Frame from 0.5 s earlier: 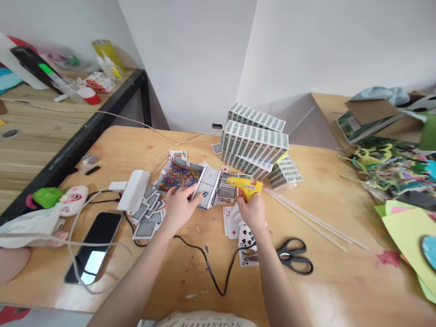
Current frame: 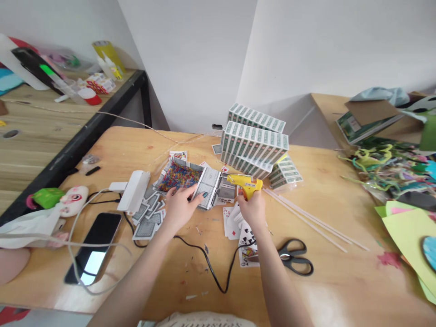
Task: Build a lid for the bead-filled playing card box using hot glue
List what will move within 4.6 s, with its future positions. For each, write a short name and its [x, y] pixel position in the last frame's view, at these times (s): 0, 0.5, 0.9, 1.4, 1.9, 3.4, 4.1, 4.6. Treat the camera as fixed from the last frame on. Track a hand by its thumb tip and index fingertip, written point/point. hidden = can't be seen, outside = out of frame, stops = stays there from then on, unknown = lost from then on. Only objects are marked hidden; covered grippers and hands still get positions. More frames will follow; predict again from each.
yellow hot glue gun: [247, 183] [248, 182] [247, 181] [247, 185] [246, 186] [278, 208] stops
left hand: [202, 195]/[200, 191] [202, 195]/[200, 189] [202, 195]/[199, 189] [201, 195]/[200, 191] [202, 195]/[200, 191] [204, 201]/[201, 202] [211, 180]/[210, 187] [211, 180]/[209, 188]
right hand: [242, 194]/[244, 194] [243, 191]/[245, 191] [243, 191]/[245, 191] [242, 195]/[243, 195] [242, 196]/[244, 198] [266, 215]/[287, 218] [221, 206]/[222, 187] [220, 204]/[218, 186]

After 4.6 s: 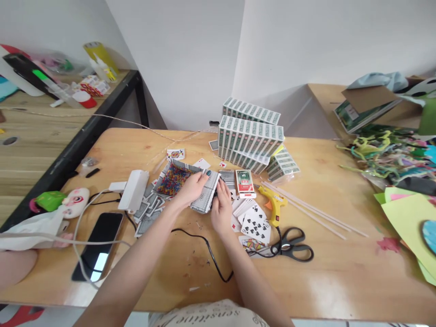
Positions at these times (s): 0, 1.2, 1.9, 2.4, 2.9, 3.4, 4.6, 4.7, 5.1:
left hand: [208, 176]/[207, 184] [206, 177]/[200, 179] stops

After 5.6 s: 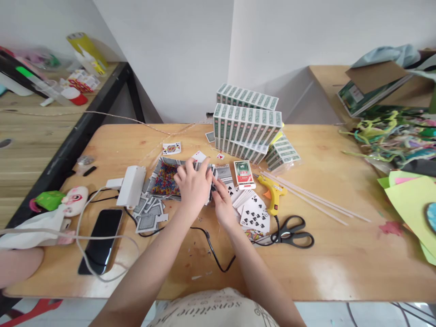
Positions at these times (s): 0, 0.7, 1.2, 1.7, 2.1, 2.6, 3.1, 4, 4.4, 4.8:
right hand: [214, 191]/[211, 178] [215, 192]/[211, 178] [215, 192]/[212, 178] [215, 192]/[211, 178] [215, 192]/[212, 178] [215, 193]/[212, 178] [218, 194]/[212, 182] [226, 167]/[222, 166] [242, 167]/[240, 167] [283, 169]/[284, 169]

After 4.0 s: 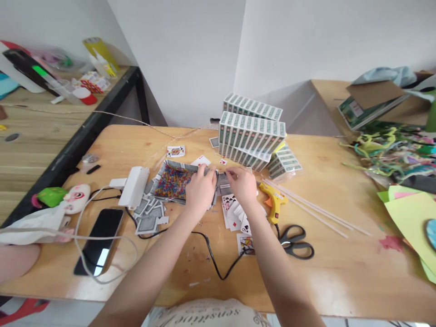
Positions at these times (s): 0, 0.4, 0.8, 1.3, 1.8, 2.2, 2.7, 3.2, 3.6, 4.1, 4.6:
right hand: [229, 173]/[225, 171] [245, 173]/[243, 173] [286, 178]/[286, 177] [309, 191]/[311, 192] [242, 181]/[243, 166] [224, 175]/[221, 167] [237, 173]/[233, 173] [277, 182]/[273, 181] [281, 177]/[278, 171] [221, 175]/[219, 161] [223, 174]/[220, 172]

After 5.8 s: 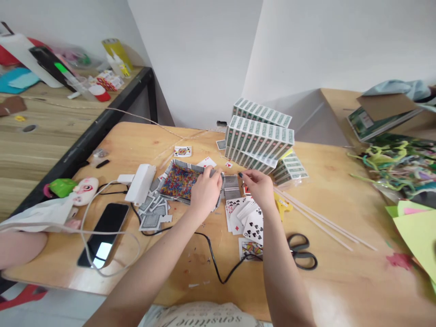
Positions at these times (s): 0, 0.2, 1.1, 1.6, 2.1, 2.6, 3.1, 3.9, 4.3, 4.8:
right hand: [243, 174]/[241, 176] [261, 173]/[260, 174] [299, 195]/[299, 196] [278, 193]/[271, 187] [253, 203]/[248, 193] [245, 201]/[242, 199] [243, 201]/[243, 200] [301, 204]/[299, 206] [310, 212]/[308, 214] [266, 226]/[270, 231]

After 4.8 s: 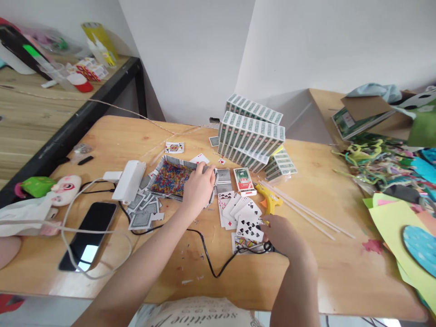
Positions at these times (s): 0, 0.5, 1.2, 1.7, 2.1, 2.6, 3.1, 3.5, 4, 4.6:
left hand: [213, 175]/[215, 167] [213, 175]/[215, 167] [213, 175]/[215, 167] [213, 175]/[215, 167] [213, 175]/[215, 167] [213, 175]/[215, 167] [213, 175]/[215, 167] [210, 177]/[208, 179] [212, 175]/[212, 173] [213, 175]/[215, 167]
right hand: [258, 220]/[262, 225] [272, 199]/[328, 173] [278, 193]/[279, 192] [285, 189]/[287, 191] [285, 188]/[281, 191] [270, 173]/[274, 176] [234, 136]/[222, 134] [177, 162]/[168, 170] [194, 149]/[184, 151] [237, 187]/[233, 180]

